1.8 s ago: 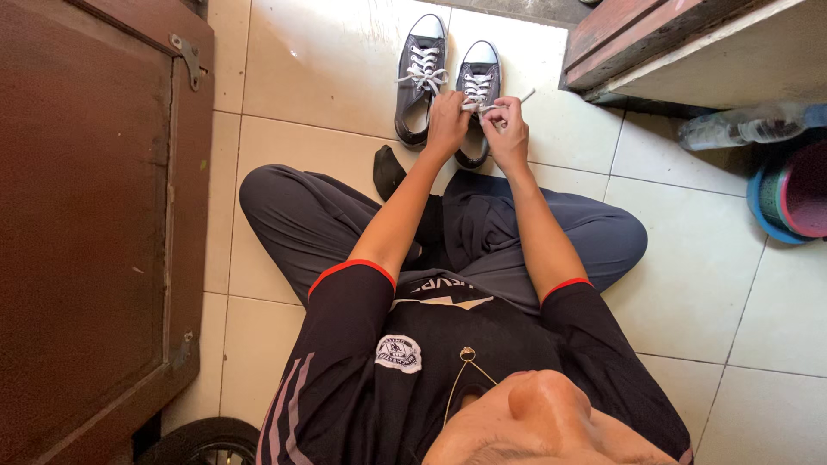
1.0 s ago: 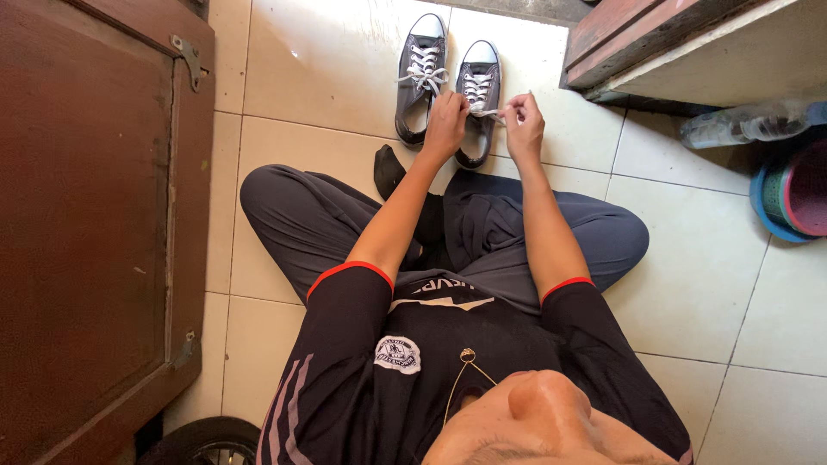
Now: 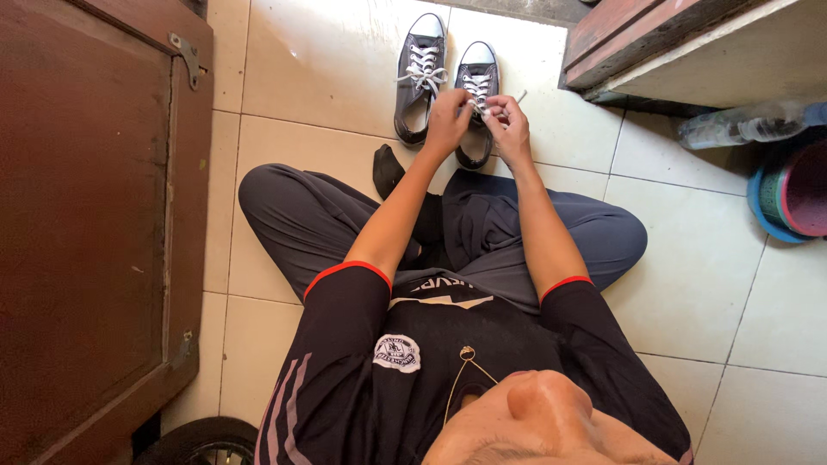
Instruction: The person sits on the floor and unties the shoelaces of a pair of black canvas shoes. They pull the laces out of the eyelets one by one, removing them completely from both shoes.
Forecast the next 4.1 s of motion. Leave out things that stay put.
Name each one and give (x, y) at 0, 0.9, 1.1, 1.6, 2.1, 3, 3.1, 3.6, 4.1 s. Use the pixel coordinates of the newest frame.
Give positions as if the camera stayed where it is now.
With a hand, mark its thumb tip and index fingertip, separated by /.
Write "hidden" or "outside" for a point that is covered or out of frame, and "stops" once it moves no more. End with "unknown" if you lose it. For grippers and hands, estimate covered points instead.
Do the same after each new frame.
left hand: (471, 103)/(468, 99) (433, 103)/(430, 129) (432, 144)/(417, 160) (472, 118)/(473, 109) (471, 100)/(467, 99) (457, 83)/(457, 92) (455, 85)/(447, 98) (414, 75)/(419, 79) (434, 101)/(428, 90)
right hand: (486, 115)/(488, 104) (533, 116)/(537, 99) (532, 107)/(533, 96) (492, 117)/(497, 111) (486, 121)/(495, 120) (489, 120)/(497, 125) (489, 119)/(498, 125) (487, 121)/(496, 126) (476, 119)/(480, 101)

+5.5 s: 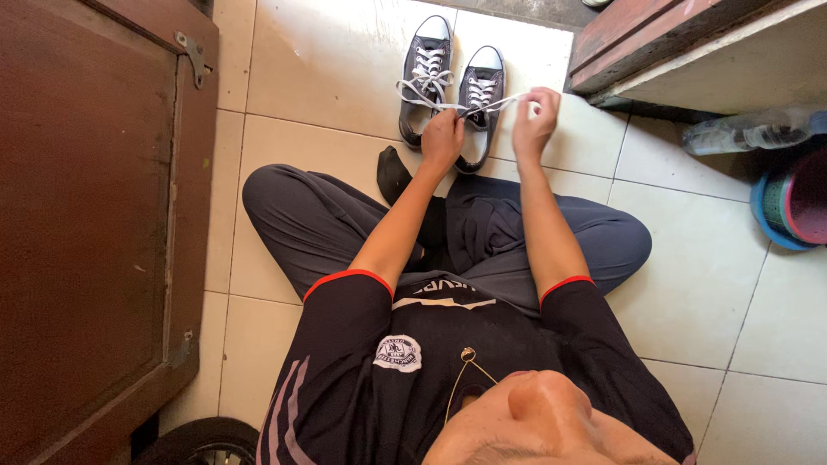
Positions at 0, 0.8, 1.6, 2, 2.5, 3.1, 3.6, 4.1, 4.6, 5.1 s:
white shoelace: (483, 103) (481, 104) (484, 98) (483, 98) (483, 97) (484, 94) (479, 95) (470, 98) (463, 101) (474, 92)
left hand: (462, 118)/(455, 122) (463, 120)/(456, 125) (476, 107)/(477, 103) (475, 98)/(470, 95) (482, 103)/(476, 105) (483, 92)/(475, 97) (471, 82)/(473, 94) (454, 89)/(456, 101) (415, 75)/(419, 99) (473, 125)/(463, 113)
right hand: (525, 100)/(527, 103) (494, 109)/(498, 107) (490, 119)/(496, 116) (493, 118)/(500, 120) (494, 116)/(500, 122) (493, 114)/(498, 120) (494, 114)/(500, 121) (493, 113)/(499, 121) (494, 113)/(500, 116) (478, 114)/(481, 103)

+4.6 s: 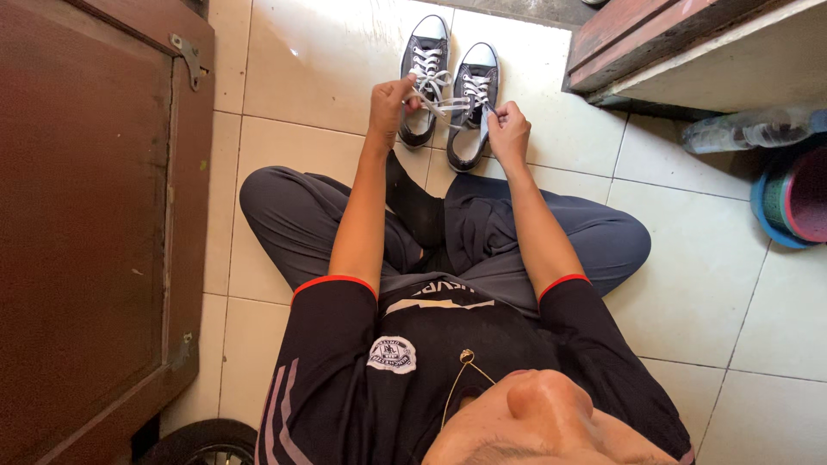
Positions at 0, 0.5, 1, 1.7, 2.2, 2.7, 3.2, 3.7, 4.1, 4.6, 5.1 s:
white shoelace: (459, 101) (471, 92) (479, 95) (481, 98) (474, 93) (480, 97) (483, 93) stops
left hand: (411, 75)/(415, 99) (470, 124)/(460, 112) (456, 116)/(449, 113) (455, 113)/(449, 118) (458, 115)/(452, 118) (458, 113)/(452, 108) (470, 96)/(472, 91) (471, 88)/(466, 88) (481, 95)/(478, 95) (479, 96)/(476, 96) (487, 83)/(482, 83)
right hand: (491, 112)/(497, 115) (475, 113)/(478, 102) (500, 99)/(505, 90) (517, 93)/(523, 92) (478, 107)/(482, 108) (537, 104)/(547, 90) (488, 116)/(493, 115) (493, 113)/(499, 121) stops

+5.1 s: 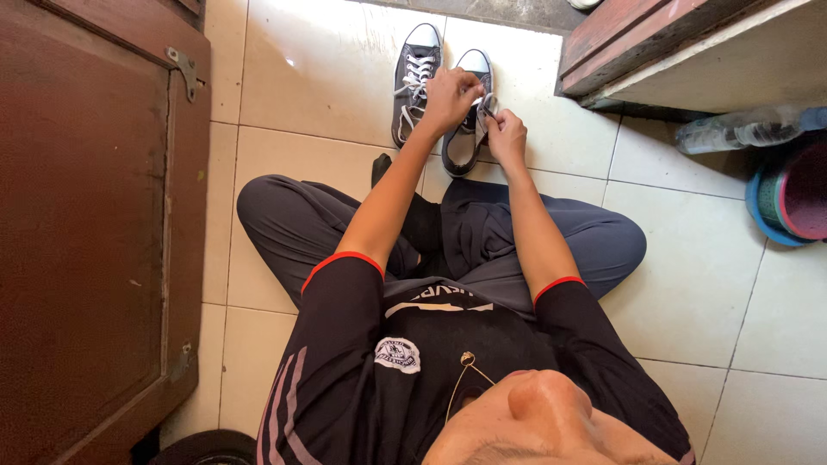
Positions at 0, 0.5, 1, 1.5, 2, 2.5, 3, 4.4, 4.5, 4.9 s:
white shoelace: (479, 98) (469, 96) (456, 94) (469, 97) (473, 98) (467, 93) (479, 98) (478, 94) (472, 94) (483, 94)
left hand: (480, 89)/(475, 88) (472, 76)/(470, 93) (418, 59)/(424, 66) (458, 111)/(447, 101) (452, 119)/(445, 119) (461, 120)/(452, 122) (456, 117)/(448, 121) (460, 117)/(450, 114) (460, 112)/(452, 101) (470, 96)/(468, 92)
right hand: (488, 118)/(493, 125) (489, 117)/(493, 127) (489, 117)/(494, 127) (477, 115)/(478, 96) (499, 98)/(503, 99) (468, 112)/(470, 102) (530, 92)/(533, 94) (496, 99)/(491, 80) (486, 102)/(476, 91) (484, 115)/(490, 113)

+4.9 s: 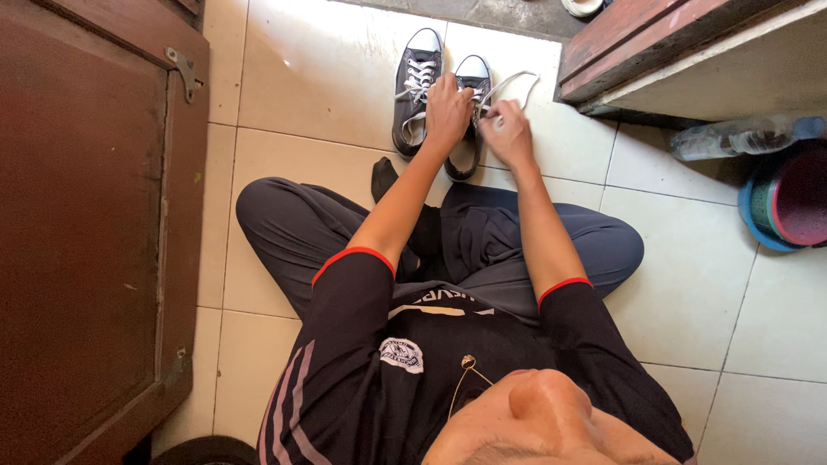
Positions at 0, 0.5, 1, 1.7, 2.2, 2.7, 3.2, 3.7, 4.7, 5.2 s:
white shoelace: (483, 99) (486, 100) (478, 100) (481, 98) (476, 100) (469, 103) (463, 105) (454, 109) (463, 108) (464, 105)
left hand: (470, 101)/(468, 97) (467, 105)/(469, 97) (464, 103)/(465, 99) (477, 109)/(475, 109) (474, 110)/(468, 113) (462, 105)/(457, 106) (450, 101)/(445, 110) (432, 108)/(431, 111) (455, 136)/(451, 127) (460, 133)/(450, 128)
right hand: (484, 121)/(491, 118) (488, 124)/(494, 126) (491, 125)/(496, 126) (492, 123)/(498, 125) (494, 125)/(499, 128) (495, 125)/(499, 127) (495, 124)/(499, 128) (496, 124)/(499, 127) (479, 102)/(482, 101) (480, 104)/(475, 93)

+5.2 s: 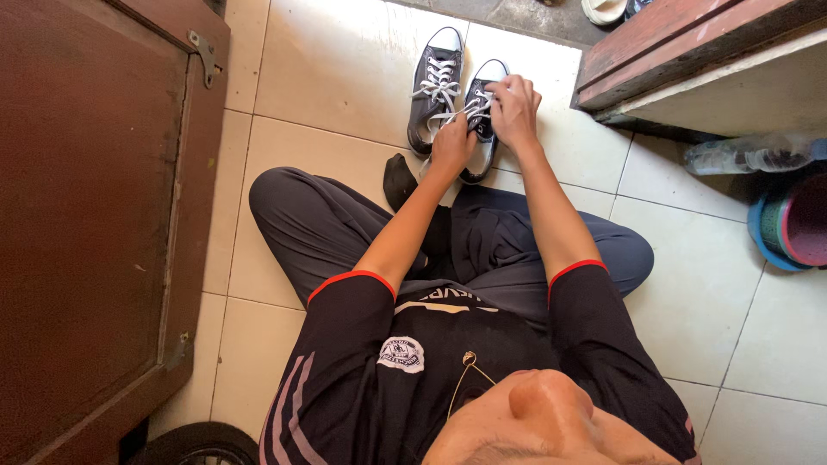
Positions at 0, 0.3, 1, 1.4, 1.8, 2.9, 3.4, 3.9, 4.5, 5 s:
white shoelace: (478, 105) (484, 102) (480, 104) (492, 99) (485, 99) (504, 102) (496, 102) (491, 107) (491, 103) (485, 104)
left hand: (473, 133)/(463, 127) (468, 128)/(461, 126) (467, 126)/(459, 126) (467, 127)/(460, 127) (469, 129)/(462, 128) (472, 130)/(462, 130) (459, 120)/(463, 108) (437, 134)/(436, 117) (456, 112)/(460, 107) (485, 128)/(473, 117)
right hand: (495, 104)/(490, 93) (507, 92)/(506, 91) (494, 111)/(490, 98) (528, 73)/(529, 74) (484, 115)/(488, 109) (590, 103)/(597, 99) (512, 97)/(514, 94) (482, 148)/(485, 135) (455, 176)/(448, 166) (490, 106)/(494, 104)

